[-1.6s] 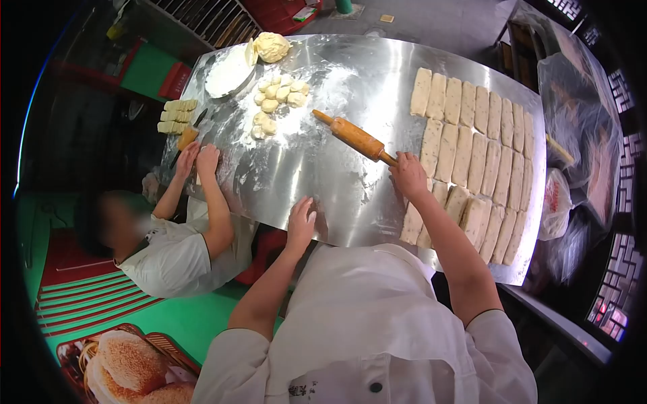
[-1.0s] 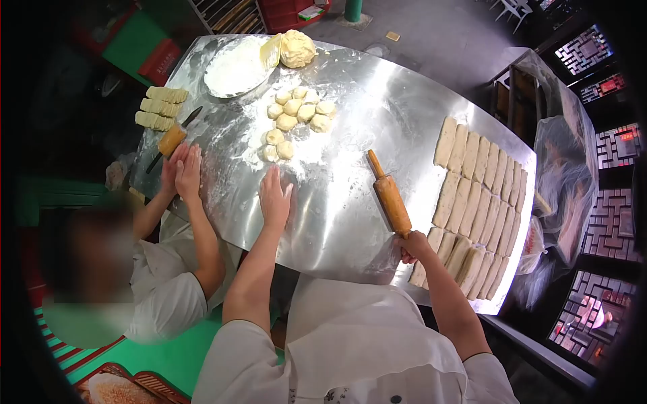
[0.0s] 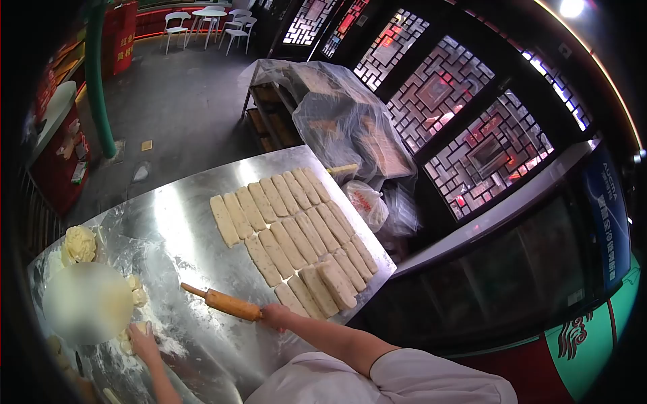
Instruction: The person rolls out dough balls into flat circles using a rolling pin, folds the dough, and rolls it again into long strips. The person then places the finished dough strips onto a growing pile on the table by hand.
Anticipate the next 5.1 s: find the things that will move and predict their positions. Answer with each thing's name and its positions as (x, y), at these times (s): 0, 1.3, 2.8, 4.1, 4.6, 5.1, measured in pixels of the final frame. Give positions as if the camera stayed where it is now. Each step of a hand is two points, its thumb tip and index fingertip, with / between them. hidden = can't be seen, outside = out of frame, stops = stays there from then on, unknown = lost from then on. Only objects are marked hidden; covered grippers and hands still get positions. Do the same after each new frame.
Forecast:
wooden rolling pin: (233, 305) (232, 306) (230, 307) (231, 337) (247, 350) (251, 314)
pale dough piece: (141, 329) (196, 335) (230, 352) (225, 345) (225, 343) (205, 344)
left hand: (146, 326)/(132, 324) (203, 344)/(197, 325) (241, 337)/(224, 328) (193, 338)/(178, 324) (221, 344)/(210, 339) (216, 353)/(208, 350)
right hand: (261, 320)/(270, 325) (262, 324)/(269, 324) (262, 322)/(273, 324) (246, 312)/(252, 312) (264, 330)/(273, 332) (278, 307)/(288, 318)

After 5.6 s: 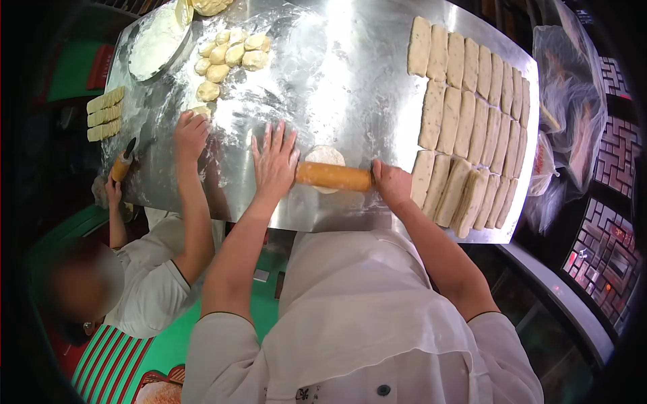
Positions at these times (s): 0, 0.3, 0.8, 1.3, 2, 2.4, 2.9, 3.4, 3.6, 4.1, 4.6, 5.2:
wooden rolling pin: (334, 177) (335, 180) (337, 171) (344, 187) (375, 146) (372, 146) (359, 163) (330, 153) (331, 148) (338, 170) (350, 173) (381, 143)
pale dough piece: (325, 167) (325, 167) (325, 167) (310, 162) (346, 178) (237, 104) (325, 173) (327, 163) (327, 163) (326, 162) (275, 81) (235, 117)
left hand: (297, 152)/(293, 127) (297, 166)/(288, 142) (298, 146)/(294, 127) (294, 153)/(285, 149) (330, 170)/(323, 168) (223, 108)/(215, 109) (326, 195)/(325, 190) (287, 127)/(282, 137) (292, 120)/(286, 123) (319, 147)/(316, 136) (260, 95)/(251, 98) (234, 125)/(225, 125)
right hand: (374, 162)/(379, 174) (376, 160)/(381, 173) (375, 154)/(380, 165) (382, 180)/(390, 191) (401, 170)/(395, 183) (393, 176)/(389, 185) (401, 175)/(399, 186) (372, 130)/(377, 140) (372, 125)/(377, 134) (368, 169)/(373, 180) (389, 181)/(391, 193) (415, 166)/(409, 175)

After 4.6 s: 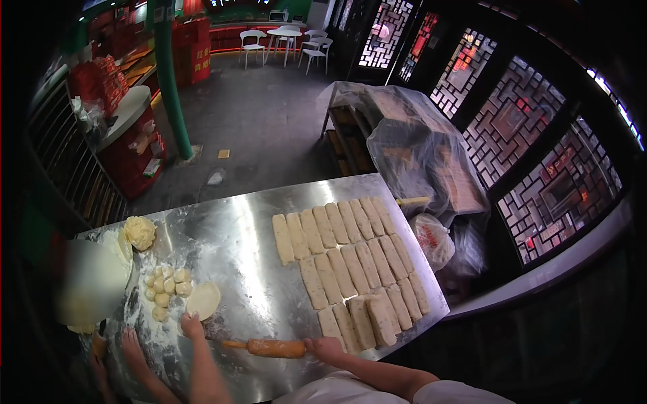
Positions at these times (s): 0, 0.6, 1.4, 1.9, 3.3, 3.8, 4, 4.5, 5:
wooden rolling pin: (276, 348) (287, 321) (266, 352) (261, 344) (277, 364) (245, 312) (254, 339) (275, 364) (284, 315)
pale dough piece: (202, 301) (185, 331) (256, 340) (256, 340) (256, 340) (256, 340) (256, 340) (256, 340) (259, 347)
left hand: (196, 313)/(191, 316) (186, 336)/(181, 337) (234, 349)/(234, 356) (232, 349)/(230, 350) (247, 369)/(246, 374) (210, 299)/(209, 306) (221, 334)/(219, 336) (218, 356)/(221, 356) (240, 319)/(236, 317)
right hand: (304, 342)/(314, 349) (316, 323)/(321, 331) (287, 330)/(299, 337) (281, 319)/(291, 324) (297, 343)/(306, 348) (263, 282)/(271, 288) (274, 316)/(283, 323) (299, 354)/(309, 358) (305, 330)/(305, 343)

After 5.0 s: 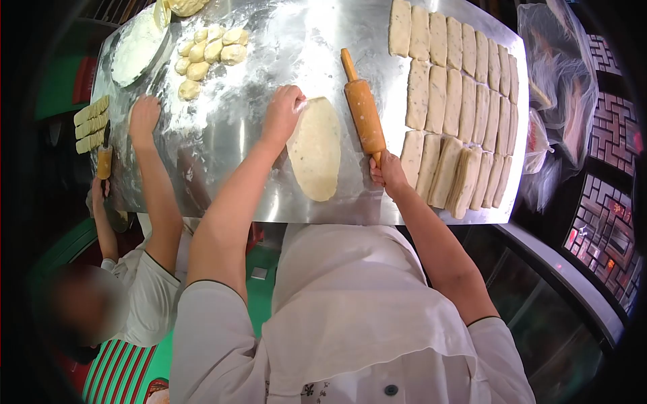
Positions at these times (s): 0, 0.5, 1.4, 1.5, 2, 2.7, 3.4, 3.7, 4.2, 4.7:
wooden rolling pin: (365, 117) (363, 117) (363, 117) (363, 117) (362, 118) (361, 118) (350, 117) (309, 173) (298, 142) (315, 188)
pale dough piece: (314, 148) (315, 162) (314, 148) (315, 149) (321, 166) (319, 170) (306, 170) (300, 163) stops
left hand: (304, 103)/(300, 100) (314, 192)/(310, 187) (325, 180)/(328, 169) (322, 166)/(325, 151) (321, 175)/(321, 167) (315, 179)/(308, 163) (321, 157)/(312, 131) (263, 177)/(260, 171) (252, 131)/(250, 145) (277, 196)/(276, 200)
right hand: (382, 148)/(375, 165) (381, 150)/(375, 164) (381, 146)/(375, 164) (380, 147)/(375, 165) (380, 148)/(375, 165) (380, 148)/(374, 165) (372, 142)/(374, 156) (348, 153)/(361, 164) (329, 104)/(342, 115) (347, 162)/(356, 170)

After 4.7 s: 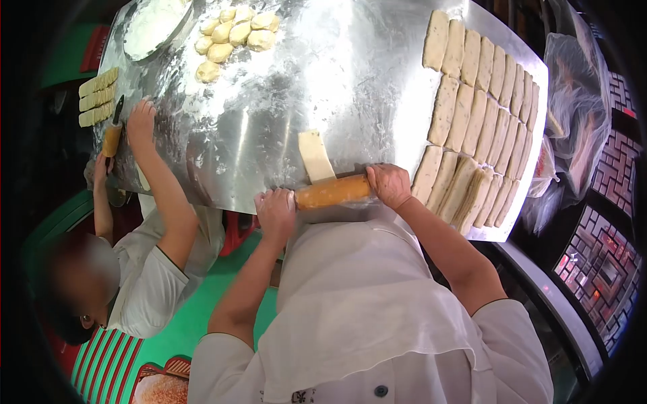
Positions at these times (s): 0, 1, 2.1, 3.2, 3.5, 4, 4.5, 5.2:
wooden rolling pin: (333, 192) (341, 193) (334, 113) (334, 113) (334, 113) (333, 112) (342, 118) (362, 123)
pale dough piece: (317, 161) (317, 161) (407, 124) (426, 104) stops
pale dough piece: (207, 72) (207, 72) (207, 72) (207, 72) (207, 72) (207, 72) (207, 72) (197, 101)
left hand: (293, 195)/(290, 199) (276, 178)/(282, 177) (418, 93)/(415, 88) (420, 100)/(412, 84) (416, 104)/(410, 85) (374, 144)/(377, 129) (251, 118)/(235, 101) (209, 95)/(191, 88)
right hand: (367, 170)/(374, 177) (380, 174)/(387, 188) (410, 155)/(400, 160) (424, 136)/(415, 141) (420, 146)/(410, 148) (424, 98)/(433, 74) (377, 160)/(385, 157) (379, 167)/(385, 176)

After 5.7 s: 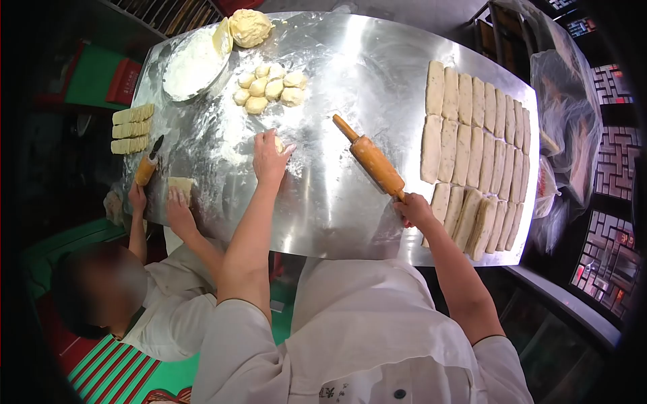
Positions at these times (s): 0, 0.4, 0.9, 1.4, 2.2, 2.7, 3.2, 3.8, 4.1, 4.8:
wooden rolling pin: (377, 166) (374, 165) (372, 166) (373, 169) (327, 195) (330, 185) (338, 226) (380, 183) (364, 212) (347, 183)
pale dough piece: (276, 145) (295, 190) (332, 199) (328, 209) (323, 201) (323, 201) (330, 195) (299, 172) (343, 193) (343, 193)
left hand: (288, 144)/(275, 132) (305, 191)/(295, 179) (345, 199)/(334, 188) (348, 197)/(338, 175) (289, 174)/(281, 152) (290, 165)/(280, 147) (325, 190)/(321, 181) (307, 191)/(304, 182) (321, 208)/(317, 193) (313, 154)/(302, 131)
right hand: (396, 205)/(402, 212) (395, 205)/(400, 209) (397, 205)/(403, 212) (396, 207)/(402, 213) (350, 183)/(361, 182) (361, 153)/(370, 162) (374, 214)/(382, 222) (413, 200)/(410, 216) (403, 213)/(406, 227) (387, 156)/(392, 170)

